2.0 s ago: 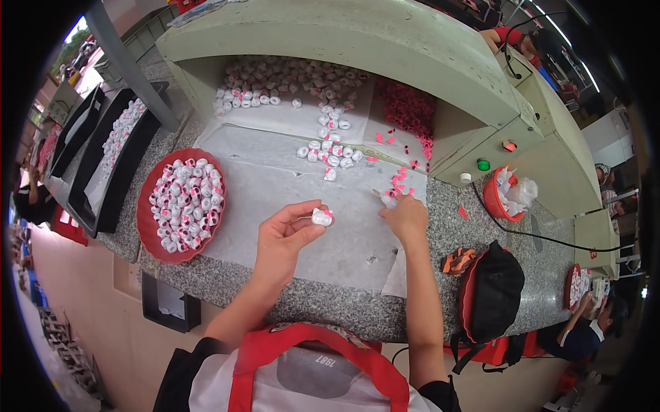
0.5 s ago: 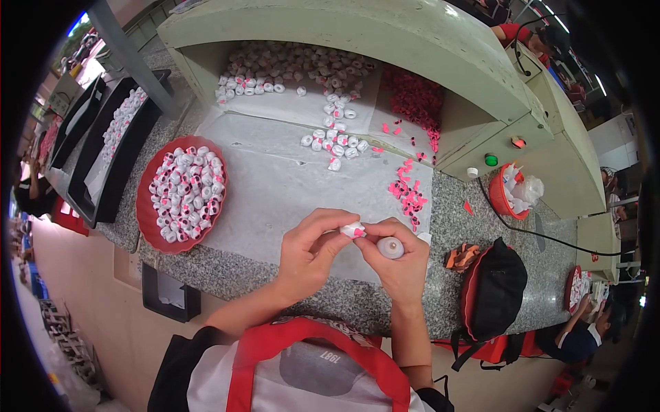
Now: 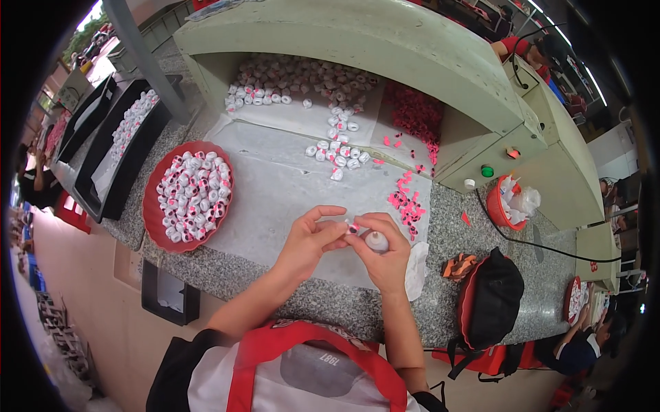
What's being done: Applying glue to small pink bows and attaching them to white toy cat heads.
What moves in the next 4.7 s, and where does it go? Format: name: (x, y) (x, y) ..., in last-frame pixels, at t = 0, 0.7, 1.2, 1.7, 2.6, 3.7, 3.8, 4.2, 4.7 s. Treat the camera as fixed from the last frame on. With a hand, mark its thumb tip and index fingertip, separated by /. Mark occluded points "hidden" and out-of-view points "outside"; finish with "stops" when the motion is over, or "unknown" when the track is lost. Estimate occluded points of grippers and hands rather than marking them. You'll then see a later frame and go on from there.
translucent glue bottle: (376, 241) (327, 226) (373, 246) (396, 229) (395, 272) (399, 276) (400, 277) (433, 248) (410, 222)
white toy cat head: (350, 227) (289, 220) hidden hidden hidden hidden hidden hidden hidden
white toy cat head: (310, 150) (310, 150) (310, 150) (323, 193) (346, 217) (344, 216) (343, 217) stops
left hand: (340, 225)/(344, 214) (285, 226)/(285, 216) (291, 161)/(291, 146) (310, 193)/(327, 173) (343, 230)/(344, 203) (340, 233)/(341, 201) (340, 234)/(341, 201) (335, 228)/(335, 199) unknown
right hand: (353, 232)/(362, 220) (297, 223)/(302, 221) (347, 241)/(353, 239) (382, 233)/(400, 213) (385, 268)/(397, 255) (384, 268)/(400, 255) (386, 269)/(402, 256) (424, 247)/(424, 243) (402, 221)/(410, 218)

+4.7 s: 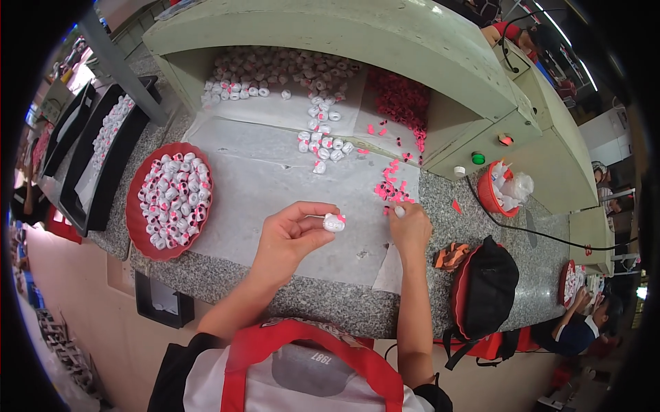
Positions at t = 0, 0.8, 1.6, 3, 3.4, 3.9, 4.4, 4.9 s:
translucent glue bottle: (400, 211) (403, 212) (380, 242) (365, 251) (368, 243) (378, 247) (377, 252) (347, 242)
white toy cat head: (320, 213) (325, 219) (326, 225) (318, 226) (321, 232) (339, 232) (333, 246) (304, 234)
right hand: (392, 210)/(400, 208) (389, 213)/(391, 214) (344, 233)/(348, 229) (330, 238)/(340, 233) (331, 240)/(339, 225) (340, 242)/(350, 226) (339, 246)/(346, 238) (314, 237)/(318, 229)

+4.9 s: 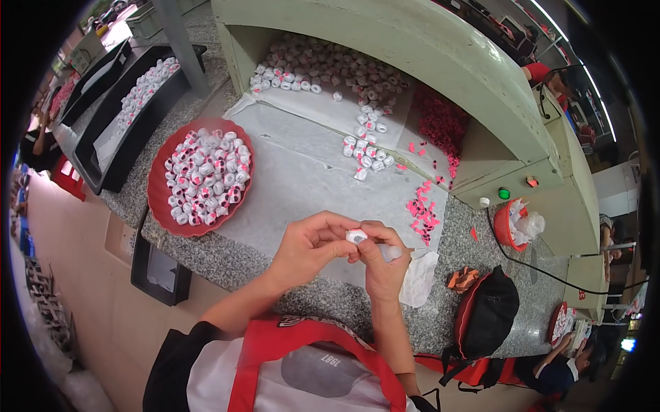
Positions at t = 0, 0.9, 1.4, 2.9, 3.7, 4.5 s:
translucent glue bottle: (390, 251) (390, 250) (424, 247) (426, 296) (431, 299) (423, 227)
white toy cat head: (349, 150) (348, 150) (360, 177) (383, 233) (381, 233) (367, 229)
left hand: (350, 247)/(355, 227) (337, 153)/(339, 144) (352, 169)/(358, 163) (372, 244)/(384, 220) (374, 246)/(380, 217) (362, 241)/(369, 216)
right hand: (360, 241)/(364, 234) (371, 242)/(383, 229) (413, 252)/(430, 234) (411, 285)/(427, 275) (416, 288)/(431, 279) (417, 229)/(425, 227)

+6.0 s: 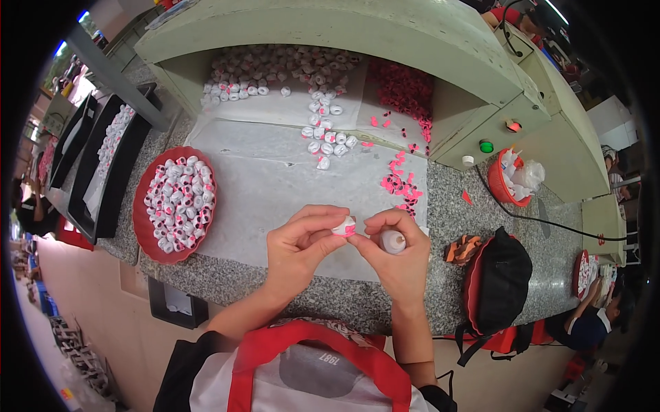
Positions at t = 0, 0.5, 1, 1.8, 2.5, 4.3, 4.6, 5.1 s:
translucent glue bottle: (393, 241) (383, 242) (381, 230) (358, 232) (357, 224) (391, 287) (398, 288) (393, 290)
white toy cat head: (343, 227) (332, 231) (339, 216) (322, 232) hidden hidden hidden hidden
white toy cat head: (323, 163) (323, 163) (323, 163) (323, 163) (323, 163) (339, 223) stops
left hand: (341, 242)/(344, 218) (328, 241)/(330, 219) (331, 220)/(338, 204) (313, 242)/(314, 222) (271, 161)/(264, 148) (331, 236)/(337, 209) (330, 238)/(336, 211) (328, 236)/(335, 206)
right hand: (357, 238)/(365, 227) (344, 237)/(352, 226) (348, 228)/(354, 217) (322, 238)/(330, 222) (338, 232)/(347, 211) (374, 277)/(390, 261) (380, 279)/(394, 265) (375, 283)/(385, 267)

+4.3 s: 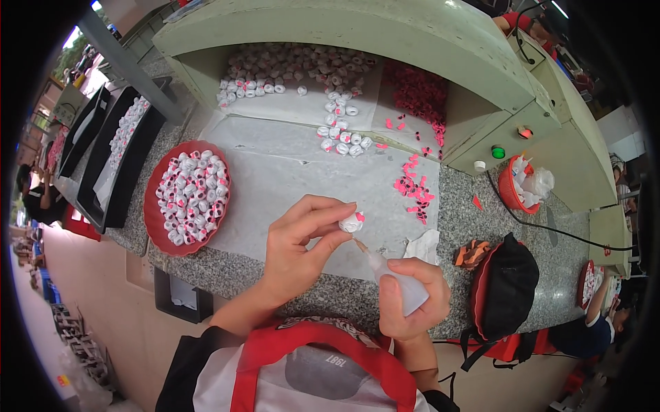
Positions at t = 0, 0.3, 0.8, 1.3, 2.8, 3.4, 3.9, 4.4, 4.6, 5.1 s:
translucent glue bottle: (401, 285) (409, 286) (403, 288) (405, 293) (409, 284) (476, 213) (376, 280) (254, 336) (201, 365) outside
white toy cat head: (352, 221) (350, 222) (348, 219) (347, 224) (347, 222) (292, 190) (275, 200) (266, 210) (261, 213) (255, 222)
left hand: (343, 234)/(351, 207) (342, 236)/(350, 209) (341, 233)/(348, 204) (340, 240)/(344, 206) (341, 240)/(345, 208) (292, 201)/(292, 176) (272, 209)/(274, 186) (262, 220)/(265, 193) (256, 221)/(259, 198) (248, 233)/(250, 206)
right hand: (385, 275)/(401, 260) (391, 277)/(405, 263) (386, 281)/(397, 266) (387, 283)/(404, 269) (393, 272)/(405, 257) (492, 252)/(405, 146) (401, 275)/(302, 190) (368, 351)/(265, 256) (369, 378)/(269, 289) outside/(272, 363)

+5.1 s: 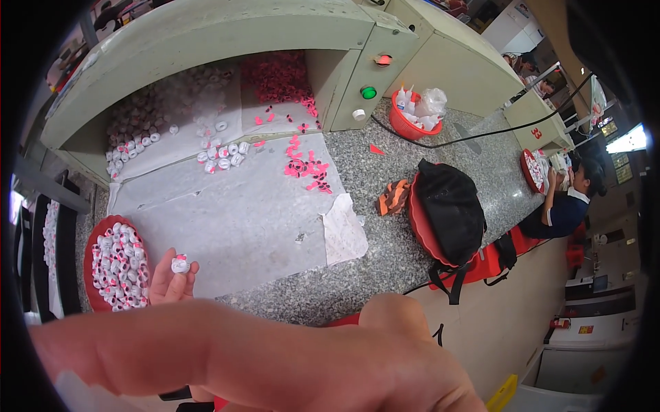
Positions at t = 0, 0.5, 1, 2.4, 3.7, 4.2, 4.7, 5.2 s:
translucent glue bottle: (98, 398) (266, 293) (349, 182) (292, 228) hidden (302, 230) (225, 248) (296, 232)
white toy cat head: (180, 264) (184, 256) (227, 244) (244, 231) (259, 235) (265, 245) (177, 257) hidden
left hand: (176, 276)/(169, 250) (183, 266)/(175, 244) (226, 255)/(221, 229) (240, 245)/(233, 220) (252, 242)/(247, 220) (257, 258)/(256, 245) (176, 270)/(173, 262) (126, 246)/(115, 232)
right hand: (254, 406)/(148, 350) (263, 302)/(223, 286) (340, 190)/(346, 189) (257, 233)/(261, 222) (264, 240)/(266, 233) (269, 247)/(273, 236) (203, 262)/(204, 249) (269, 239)/(273, 229)

